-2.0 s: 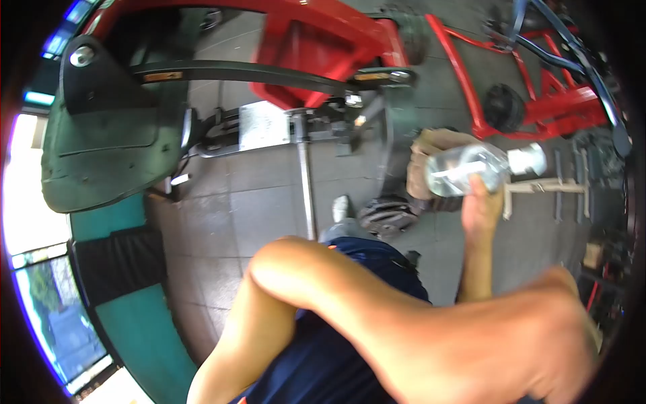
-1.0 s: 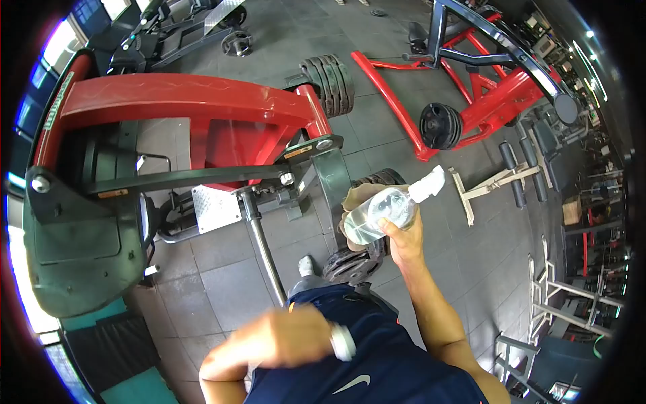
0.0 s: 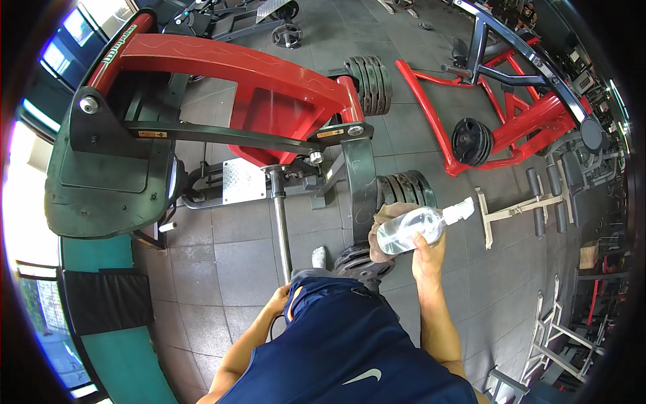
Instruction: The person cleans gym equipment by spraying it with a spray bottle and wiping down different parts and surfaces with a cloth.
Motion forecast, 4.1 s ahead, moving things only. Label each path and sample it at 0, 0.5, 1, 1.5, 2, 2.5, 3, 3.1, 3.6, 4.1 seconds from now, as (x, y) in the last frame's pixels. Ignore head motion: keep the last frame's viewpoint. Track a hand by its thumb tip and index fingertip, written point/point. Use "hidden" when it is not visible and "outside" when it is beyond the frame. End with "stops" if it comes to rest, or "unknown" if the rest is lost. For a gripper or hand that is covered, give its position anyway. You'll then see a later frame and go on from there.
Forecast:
clear spray bottle with white trigger: (418, 228) (391, 238) (428, 261) (524, 303) (541, 243) (539, 142) (434, 52) (411, 40) (344, 45) (308, 13)
olive-brown cleaning cloth: (388, 225) (381, 223) (421, 256) (529, 303) (534, 228) (526, 113) (423, 25) (404, 13) (267, 18) outside
left hand: (299, 291)/(301, 285) (305, 278)/(300, 254) (435, 274)/(444, 251) (517, 312)/(527, 308) (539, 247)/(542, 237) (541, 148)/(542, 137) (431, 46)/(419, 41) (407, 31)/(394, 32) (329, 34)/(315, 36) (302, 2)/(290, 4)
right hand: (414, 235)/(429, 212) (380, 252)/(397, 218) (417, 292)/(426, 261) (527, 306)/(528, 300) (536, 224)/(538, 219) (514, 127)/(514, 123) (418, 29)/(413, 25) (398, 17)/(392, 13) (252, 14)/outside outside

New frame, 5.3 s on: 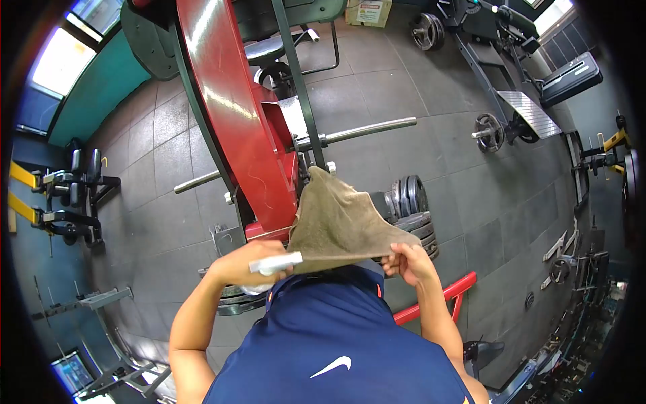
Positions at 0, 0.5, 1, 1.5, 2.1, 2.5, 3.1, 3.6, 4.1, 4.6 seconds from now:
clear spray bottle with white trigger: (266, 273) (257, 245) (257, 264) (220, 254) (182, 44) (193, 35) (199, 236) (196, 255) (185, 228) (194, 237)
olive-brown cleaning cloth: (338, 224) (323, 210) (308, 205) (308, 201) (371, 188) (371, 179) (240, 128) (179, 2) outside (206, 49)
left hand: (280, 278)/(289, 267) (268, 238)/(268, 220) (266, 261)/(266, 246) (222, 236)/(219, 226) outside outside (197, 208)/(195, 206) (195, 239)/(195, 236) (187, 216)/(187, 213) (194, 224)/(194, 219)
right hand: (393, 242)/(387, 247) (370, 211)/(384, 213) (320, 242)/(321, 222) (321, 220)/(309, 204) (383, 194)/(391, 178) (385, 187)/(393, 171) (238, 166)/(230, 123) (173, 42)/outside outside (204, 79)/(201, 47)

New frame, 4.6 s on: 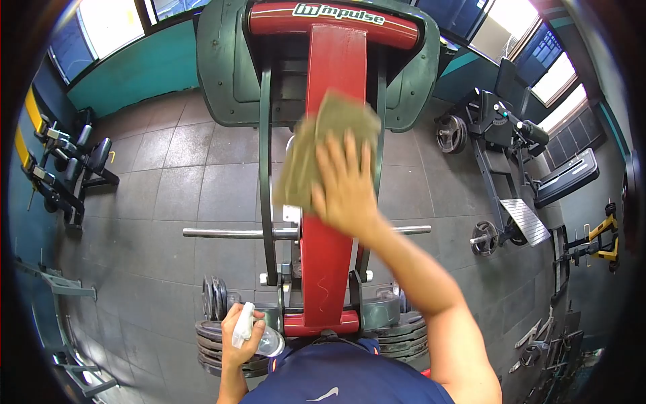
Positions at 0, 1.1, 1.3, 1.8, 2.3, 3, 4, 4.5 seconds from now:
clear spray bottle with white trigger: (260, 335) (267, 324) (254, 341) (247, 338) (262, 349) (256, 371) (307, 337) (275, 401)
olive-brown cleaning cloth: (328, 151) (338, 28) (328, 68) (332, 82) (328, 198) (325, 154) (298, 152) (319, 305)
left hand: (262, 323)/(261, 318) (268, 315)/(265, 309) (252, 332)/(251, 326) (245, 329)/(243, 323) (262, 340)/(261, 333) (263, 362)/(261, 356) (320, 313)/(314, 310) (284, 392)/(281, 389)
right hand: (315, 184)/(323, 146) (305, 34)/outside (302, 90)/(334, 53) (313, 103)/(341, 65) (304, 224)/(320, 182) (305, 186)/(326, 147) (305, 148)/(331, 103) (302, 317)/(319, 298)

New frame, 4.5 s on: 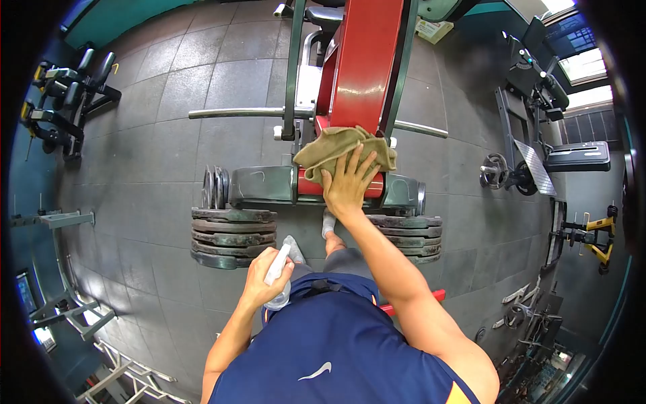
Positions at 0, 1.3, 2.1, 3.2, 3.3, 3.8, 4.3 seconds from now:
clear spray bottle with white trigger: (278, 280) (259, 298) (258, 299) (324, 212) (324, 214) (327, 203) (310, 200)
olive-brown cleaning cloth: (343, 151) (360, 182) (367, 187) outside outside outside outside
left hand: (290, 266)/(287, 262) (267, 284)/(265, 281) (264, 284)/(262, 282) (311, 189)/(307, 187) (311, 192)/(308, 189) (316, 180)/(311, 179) (299, 179)/(295, 179)
right hand: (321, 168)/(344, 141) (340, 200)/(347, 179) (351, 191)/(370, 172) outside outside outside outside

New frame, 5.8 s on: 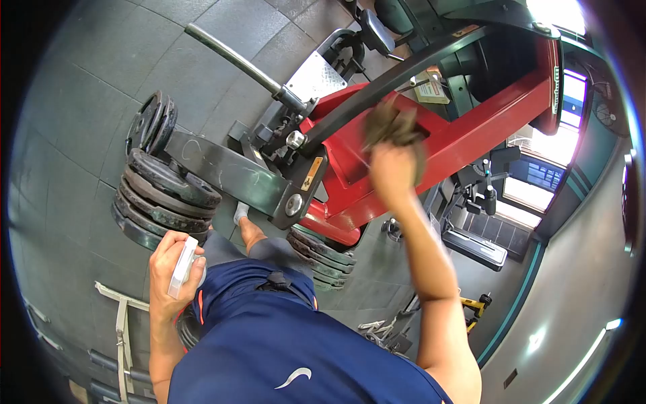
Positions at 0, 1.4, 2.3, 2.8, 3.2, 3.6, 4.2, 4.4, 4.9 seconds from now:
clear spray bottle with white trigger: (188, 273) (320, 308) (343, 322) (310, 337) (270, 342) (289, 332) (328, 318) (315, 322) (320, 322)
olive-brown cleaning cloth: (395, 136) (306, 257) (397, 256) (437, 265) (362, 220) (376, 200) (367, 239) (361, 228) (365, 220)
left hand: (200, 260)/(196, 252) (320, 298)/(319, 293) (345, 313)/(344, 309) (314, 325)/(312, 323) (274, 329)/(272, 327) (293, 317)/(291, 315) (333, 306)/(329, 303) (318, 310)/(315, 307) (322, 310)/(319, 307)
right hand: (382, 150)/(387, 150) (321, 262)/(315, 257) (411, 253)/(402, 241) (467, 278)/(472, 267) (331, 228)/(368, 218) (380, 204)/(375, 190) (392, 242)/(394, 233) (343, 242)/(369, 224) (350, 231)/(367, 220)

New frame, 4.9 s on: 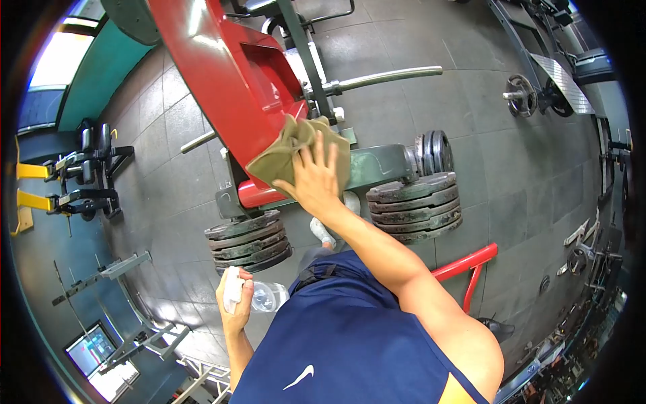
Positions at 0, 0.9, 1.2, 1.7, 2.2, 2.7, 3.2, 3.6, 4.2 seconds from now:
clear spray bottle with white trigger: (258, 295) (264, 283) (255, 278) (250, 257) (257, 277) (264, 275) (263, 263) (261, 259) (275, 268)
olive-brown cleaning cloth: (301, 155) (354, 167) (302, 58) outside (310, 81) (304, 42) outside (325, 81) (328, 162)
left hand: (251, 282)/(249, 279) (258, 270)/(255, 267) (247, 263)/(244, 261) (238, 244)/(236, 243) (247, 263)/(246, 262) (255, 264)/(253, 262) (256, 253)/(253, 252) (256, 251)/(255, 247) (274, 260)/(274, 256)
right hand: (288, 180)/(301, 153) (348, 163)/(343, 156) (294, 65)/(315, 43) outside (299, 80)/(309, 60) (299, 41)/(298, 36) outside (326, 90)/(327, 91) (325, 170)/(327, 160)

